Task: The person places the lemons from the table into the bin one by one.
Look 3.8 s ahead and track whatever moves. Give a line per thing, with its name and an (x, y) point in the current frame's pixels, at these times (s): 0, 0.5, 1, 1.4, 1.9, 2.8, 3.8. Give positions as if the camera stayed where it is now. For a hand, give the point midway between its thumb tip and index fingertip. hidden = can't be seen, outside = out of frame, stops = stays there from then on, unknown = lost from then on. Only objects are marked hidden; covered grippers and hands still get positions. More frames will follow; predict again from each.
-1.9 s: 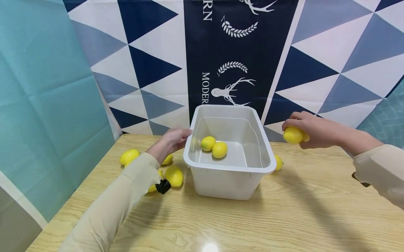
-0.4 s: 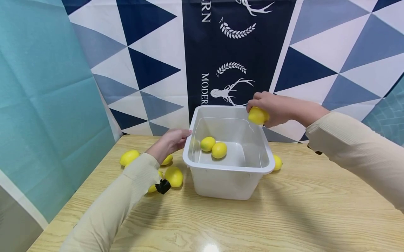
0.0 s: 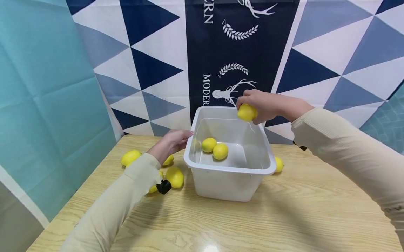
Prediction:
yellow lemon: (247, 112) (237, 116) (234, 125) (234, 132) (237, 152) stops
right hand: (254, 117) (243, 118) (238, 127) (238, 132) (243, 122) (272, 126) (277, 148)

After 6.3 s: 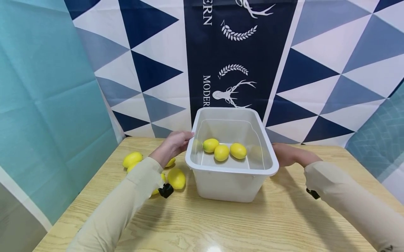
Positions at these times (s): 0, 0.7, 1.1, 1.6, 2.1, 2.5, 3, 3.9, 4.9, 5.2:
yellow lemon: hidden (275, 150) (276, 146) (277, 141) (275, 135) (274, 130) (271, 124) (251, 112) (225, 131) (229, 167)
right hand: (271, 163) (274, 153) (275, 149) (280, 143) (279, 139) (279, 134) (276, 129) (254, 117) (225, 128) (231, 124)

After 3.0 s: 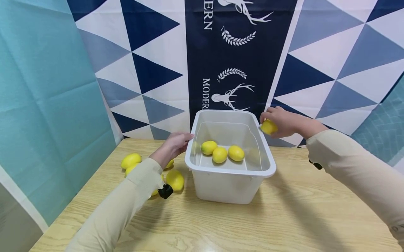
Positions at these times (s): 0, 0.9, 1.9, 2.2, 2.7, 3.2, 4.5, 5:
yellow lemon: (269, 127) (249, 115) (225, 134) (227, 168) stops
left hand: (201, 136) (201, 136) (200, 136) (201, 136) (201, 136) (201, 136) (200, 136) (190, 139)
right hand: (273, 131) (253, 119) (224, 130) (229, 127) (253, 128) (267, 129) (269, 136) (268, 136)

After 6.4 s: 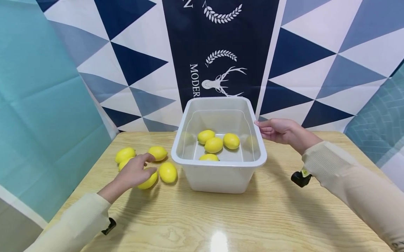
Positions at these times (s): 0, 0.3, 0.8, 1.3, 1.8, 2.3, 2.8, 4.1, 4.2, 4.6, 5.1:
yellow lemon: (148, 179) (148, 179) (149, 176) (150, 176) (150, 176) (150, 176) (149, 177) (150, 173) (152, 172) (152, 165) (152, 156)
left hand: (162, 164) (160, 166) (161, 171) (161, 171) (161, 171) (161, 172) (160, 173) (163, 171) (164, 171) (164, 165) (164, 158)

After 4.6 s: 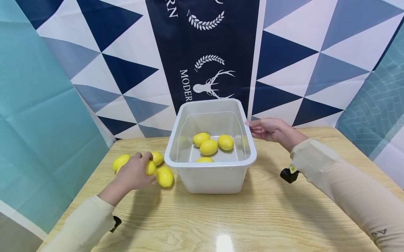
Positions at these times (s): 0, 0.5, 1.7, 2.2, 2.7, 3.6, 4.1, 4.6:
yellow lemon: (147, 169) (146, 160) (150, 139) (164, 129) (179, 123) (209, 123) (214, 153) hidden
left hand: (159, 169) (158, 162) (161, 141) (175, 131) (190, 127) (217, 127) (221, 125) (202, 118)

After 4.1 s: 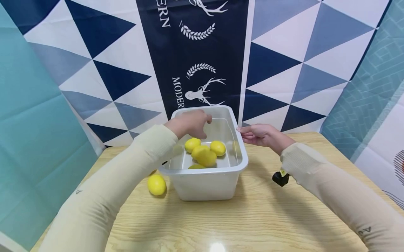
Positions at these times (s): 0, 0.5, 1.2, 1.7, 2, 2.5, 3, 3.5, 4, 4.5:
left hand: (213, 131) (195, 124) (167, 130) (159, 143) (161, 156) (166, 173) (165, 187) (167, 188) (167, 188) (163, 187)

